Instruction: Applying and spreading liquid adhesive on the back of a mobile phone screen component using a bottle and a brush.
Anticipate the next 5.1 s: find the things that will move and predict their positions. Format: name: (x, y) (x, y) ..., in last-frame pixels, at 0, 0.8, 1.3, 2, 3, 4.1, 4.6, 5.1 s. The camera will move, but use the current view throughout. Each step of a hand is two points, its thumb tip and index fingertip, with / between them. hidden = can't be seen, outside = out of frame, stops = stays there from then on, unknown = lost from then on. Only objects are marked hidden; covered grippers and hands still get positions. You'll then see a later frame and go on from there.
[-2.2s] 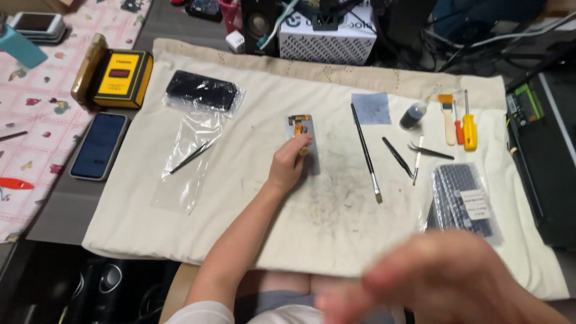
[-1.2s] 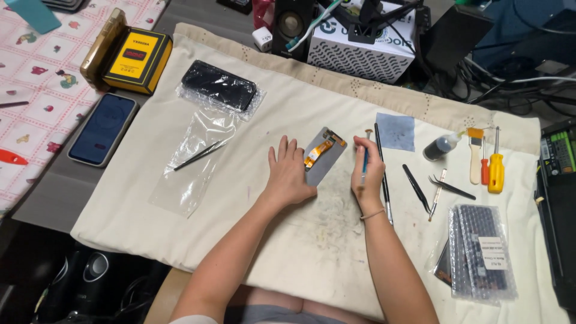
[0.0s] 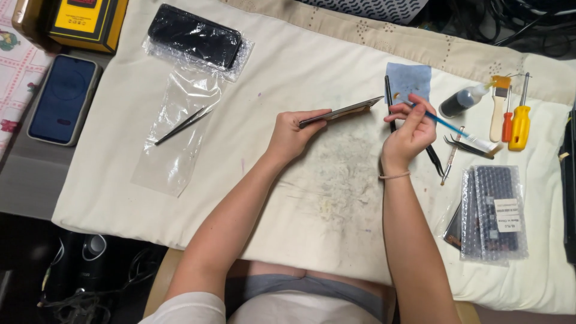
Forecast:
blue-handled brush: (445, 124) (445, 98) (437, 100) (414, 110) (383, 129) (354, 154) (366, 151) (378, 144)
left hand: (325, 124)/(330, 112) (325, 127)/(338, 115) (325, 127)/(338, 115) (326, 127)/(338, 116) (328, 127)/(337, 111) (323, 130)/(340, 112) (323, 129)/(340, 109) (326, 129)/(341, 116)
right hand: (424, 106)/(411, 99) (392, 97)/(391, 102) (390, 98)/(389, 102) (380, 101)/(379, 100) (343, 117)/(341, 114) (313, 134)/(311, 130) (324, 127)/(321, 122) (337, 124)/(334, 120)

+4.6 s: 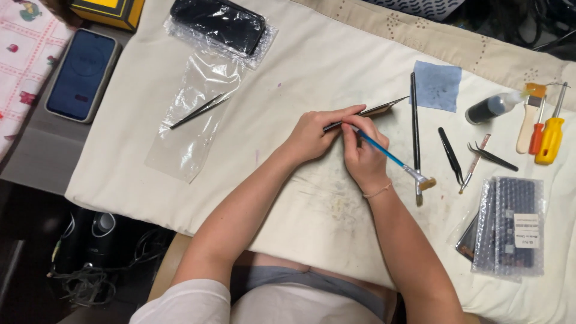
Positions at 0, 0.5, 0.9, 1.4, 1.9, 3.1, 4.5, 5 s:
blue-handled brush: (387, 153) (401, 148) (408, 143) (429, 133) (458, 126) (422, 133) (363, 167) (390, 158)
right hand: (345, 124)/(343, 119) (359, 123)/(356, 118) (370, 117)/(367, 113) (390, 110)/(386, 106) (411, 103)/(408, 98) (380, 112)/(376, 110) (331, 135)/(329, 128) (355, 123)/(352, 118)

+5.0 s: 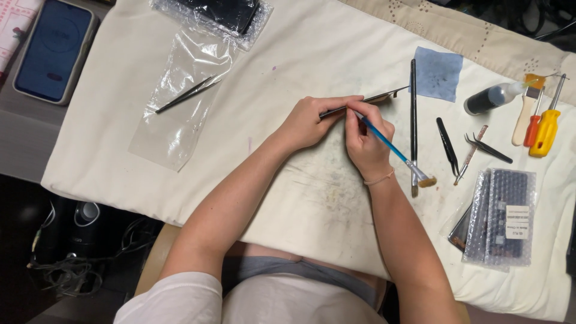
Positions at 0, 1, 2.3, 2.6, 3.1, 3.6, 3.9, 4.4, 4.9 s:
blue-handled brush: (390, 145) (422, 121) (441, 117) (407, 133) (378, 146) (355, 160) (378, 151) (424, 125) (462, 109)
right hand: (354, 107)/(351, 102) (388, 94)/(384, 90) (399, 92)/(395, 88) (368, 100)/(366, 97) (339, 113)/(338, 108) (320, 122)/(319, 116) (343, 112)/(341, 106) (383, 98)/(380, 93) (413, 86)/(411, 83)

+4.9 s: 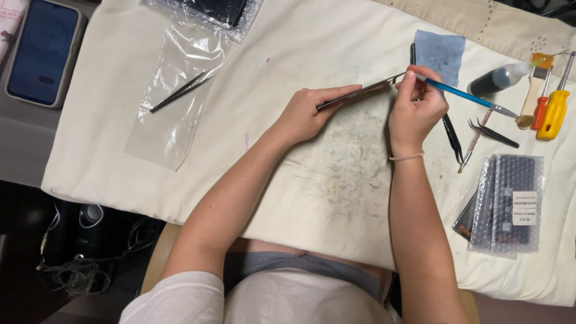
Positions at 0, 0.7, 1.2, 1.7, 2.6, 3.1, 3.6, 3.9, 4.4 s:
phone screen panel with orange flex cable: (362, 92) (361, 91) (361, 91) (368, 94) (346, 109) (290, 65) (332, 73) (344, 71) (360, 95)
blue-handled brush: (464, 95) (422, 113) (384, 131) (358, 147) (445, 126) (442, 87) (374, 142) (394, 127) (479, 130)
left hand: (339, 99)/(361, 85) (341, 99)/(362, 84) (336, 105)/(359, 89) (323, 106)/(332, 88) (340, 115)/(343, 105) (252, 51)/(254, 43) (333, 99)/(333, 57) (326, 89)/(338, 67) (333, 105)/(353, 93)
right hand: (413, 73)/(410, 69) (378, 86)/(374, 81) (334, 104)/(333, 98) (324, 108)/(323, 104) (378, 99)/(376, 92) (373, 89)/(368, 95) (345, 105)/(341, 96) (349, 99)/(336, 91) (421, 88)/(412, 77)

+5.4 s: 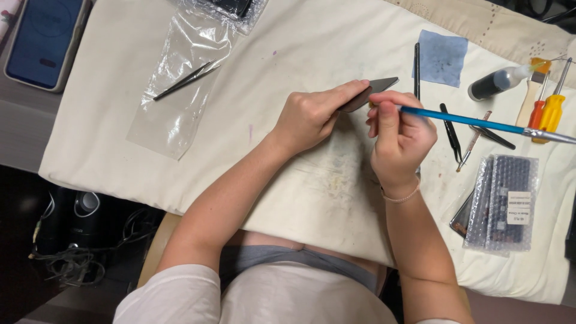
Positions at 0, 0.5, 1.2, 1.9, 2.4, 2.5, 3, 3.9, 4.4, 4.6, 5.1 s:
blue-handled brush: (472, 121) (408, 166) (455, 138) (487, 90) (458, 137) (446, 143) (401, 173) (444, 139) (479, 112) (485, 108) (433, 148)
right hand: (385, 98)/(373, 98) (352, 116)/(344, 108) (402, 89)/(394, 80) (421, 78)/(405, 77) (388, 94)/(380, 87) (385, 95)/(378, 88) (351, 118)/(347, 107) (401, 88)/(392, 80) (410, 84)/(398, 78) (410, 84)/(398, 77) (383, 97)/(377, 87)

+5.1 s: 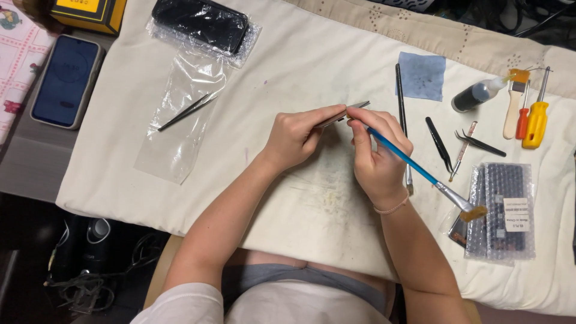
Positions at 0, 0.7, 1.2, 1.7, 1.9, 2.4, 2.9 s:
blue-handled brush: (407, 160) (377, 182) (395, 170) (435, 142) (459, 118) (430, 144) (406, 162)
right hand: (357, 117)/(351, 108) (333, 134)/(325, 122) (353, 121)/(346, 112) (378, 107)/(370, 100) (385, 103)/(374, 100) (369, 109)/(363, 102) (356, 121)/(349, 113)

